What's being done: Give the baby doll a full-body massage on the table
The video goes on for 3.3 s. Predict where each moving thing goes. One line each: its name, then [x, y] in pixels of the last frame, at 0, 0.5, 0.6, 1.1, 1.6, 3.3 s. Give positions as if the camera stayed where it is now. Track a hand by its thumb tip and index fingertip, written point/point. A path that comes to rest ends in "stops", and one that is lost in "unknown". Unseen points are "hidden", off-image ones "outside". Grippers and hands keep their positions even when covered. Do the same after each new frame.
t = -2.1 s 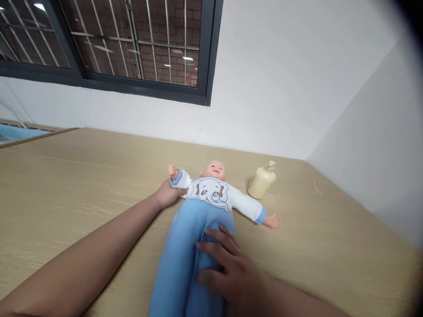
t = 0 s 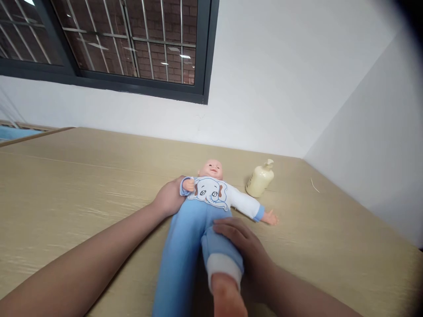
left hand: [194, 191]/[192, 189] [197, 196]/[193, 190] [197, 196]/[193, 190] [186, 191]/[185, 182] [187, 191]/[185, 184] [193, 185]/[193, 196]
right hand: [220, 266]/[213, 232] [220, 234]/[216, 212] [221, 234]/[217, 211] [228, 287]/[206, 270] [216, 291]/[204, 269] [226, 313]/[207, 251]

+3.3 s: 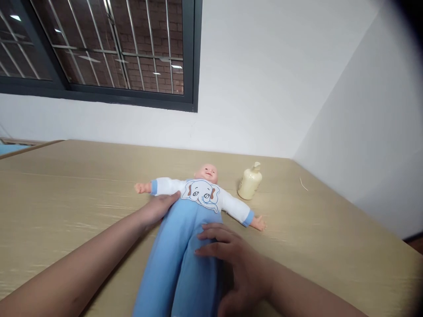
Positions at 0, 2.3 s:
baby doll in blue overalls: [196, 212] [203, 224]
right hand: outside/[196, 256] [222, 233]/[221, 204]

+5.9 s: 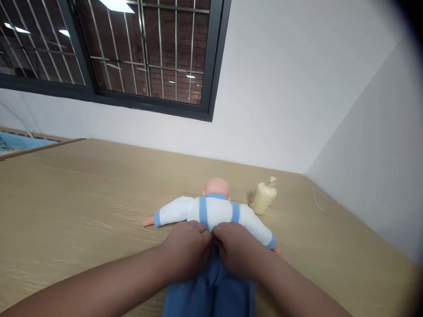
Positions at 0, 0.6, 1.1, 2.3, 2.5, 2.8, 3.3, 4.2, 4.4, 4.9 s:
left hand: [207, 246]/[204, 250] [205, 241]/[212, 233] [207, 229]/[204, 235] [205, 235]/[213, 216] [206, 235]/[215, 216] [207, 235]/[213, 211] [209, 236]/[216, 217] [208, 236]/[212, 207] stops
right hand: [220, 243]/[219, 251] [221, 242]/[222, 237] [216, 239]/[214, 243] [217, 239]/[214, 214] [215, 239]/[212, 215] [215, 240]/[214, 213] [216, 239]/[214, 219] [215, 241]/[218, 206] stops

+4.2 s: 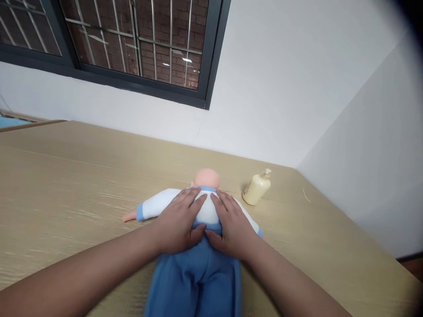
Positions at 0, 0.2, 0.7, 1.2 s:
left hand: [201, 225]/[206, 198] [201, 225]/[206, 197] [203, 224]/[205, 199] [190, 215]/[179, 223]
right hand: [208, 231]/[212, 197] [208, 231]/[210, 198] [207, 230]/[209, 199] [218, 220]/[222, 203]

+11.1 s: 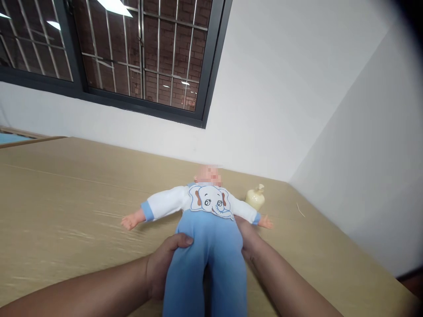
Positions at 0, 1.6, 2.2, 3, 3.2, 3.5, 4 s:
baby doll in blue overalls: [209, 225] [206, 240] [206, 238] [206, 246] stops
left hand: [191, 239]/[206, 264] [196, 219]/[182, 240] [198, 177]/[198, 180] [206, 184]/[210, 187] [205, 188]/[207, 188] [203, 191]/[204, 188] [206, 192]/[203, 188]

